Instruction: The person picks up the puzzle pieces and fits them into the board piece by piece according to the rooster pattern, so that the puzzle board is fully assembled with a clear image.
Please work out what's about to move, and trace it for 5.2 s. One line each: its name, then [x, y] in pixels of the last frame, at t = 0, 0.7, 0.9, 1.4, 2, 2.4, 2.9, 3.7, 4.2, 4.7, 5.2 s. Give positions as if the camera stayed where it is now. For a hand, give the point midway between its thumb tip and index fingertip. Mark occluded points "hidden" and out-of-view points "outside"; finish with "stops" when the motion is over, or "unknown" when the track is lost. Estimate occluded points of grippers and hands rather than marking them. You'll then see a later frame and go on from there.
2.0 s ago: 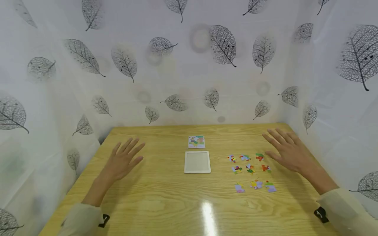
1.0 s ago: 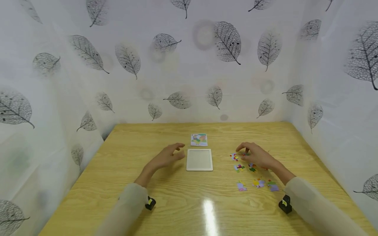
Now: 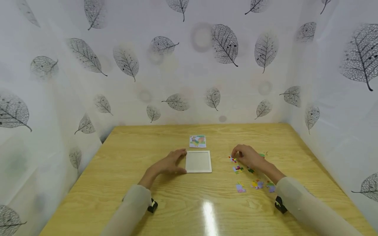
purple puzzle piece with rooster head: [233, 159] [226, 158] [219, 157] [203, 157] [194, 159] [191, 157] stops
right hand: [234, 158] [229, 158] [222, 158] [206, 157] [196, 159] [193, 158] [192, 156] [202, 151] [221, 148] [237, 152] [246, 159]

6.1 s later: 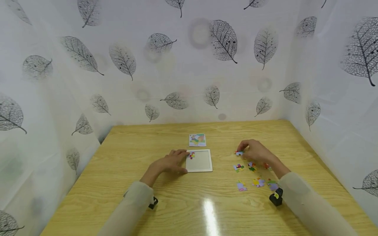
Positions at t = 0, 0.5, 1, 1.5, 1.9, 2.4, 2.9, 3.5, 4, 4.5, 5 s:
blue and green puzzle piece: [239, 153] [226, 153] [211, 153] [201, 155] [198, 155] stops
right hand: [240, 154] [226, 153] [212, 154] [203, 156] [200, 156] [199, 156] [199, 154] [221, 148] [242, 150] [260, 153] [260, 155]

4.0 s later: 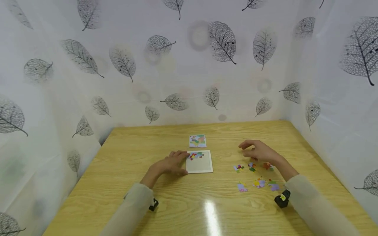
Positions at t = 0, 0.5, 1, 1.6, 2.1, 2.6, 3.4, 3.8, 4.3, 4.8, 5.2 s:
green and red puzzle piece: [261, 154] [261, 154] [261, 155] [247, 153] [229, 153] [214, 155] [205, 156] stops
right hand: [241, 151] [260, 153] [260, 156] [247, 152] [229, 153] [214, 155] [206, 156] [206, 157] [215, 155] [230, 159] [239, 168]

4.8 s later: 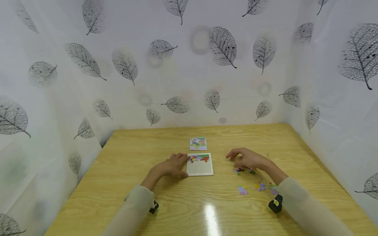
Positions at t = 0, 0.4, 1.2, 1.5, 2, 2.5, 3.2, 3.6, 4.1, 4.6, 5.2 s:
lilac, maroon and green puzzle piece: [239, 170] [239, 170] [238, 171] [231, 170] [214, 166] [202, 165] [193, 164] stops
right hand: [230, 162] [239, 170] [239, 174] [232, 171] [214, 166] [202, 165] [193, 166] stops

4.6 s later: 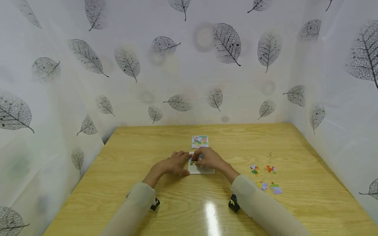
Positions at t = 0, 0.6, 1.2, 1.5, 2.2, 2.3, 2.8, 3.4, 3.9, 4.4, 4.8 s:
green, orange and blue puzzle piece: hidden [255, 169] [255, 169] [255, 169] [255, 169] [255, 169] [254, 170] [236, 164] [218, 161] [206, 161] [201, 162]
right hand: [194, 163] [194, 163] [204, 157] [217, 157] [249, 164] [252, 166] [254, 171] [237, 166] [218, 162] [206, 162] [202, 164]

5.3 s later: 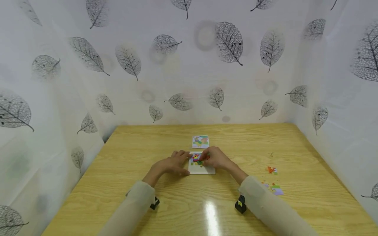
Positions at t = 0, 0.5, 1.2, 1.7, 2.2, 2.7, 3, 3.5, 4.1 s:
orange-red puzzle piece: [272, 170] [272, 170] [272, 170] [272, 170] [272, 170] [271, 169] [267, 169] [244, 165] [220, 160]
right hand: [201, 164] [202, 163] [224, 157] [246, 160] [264, 163] [270, 171] [266, 170] [243, 166] [221, 161]

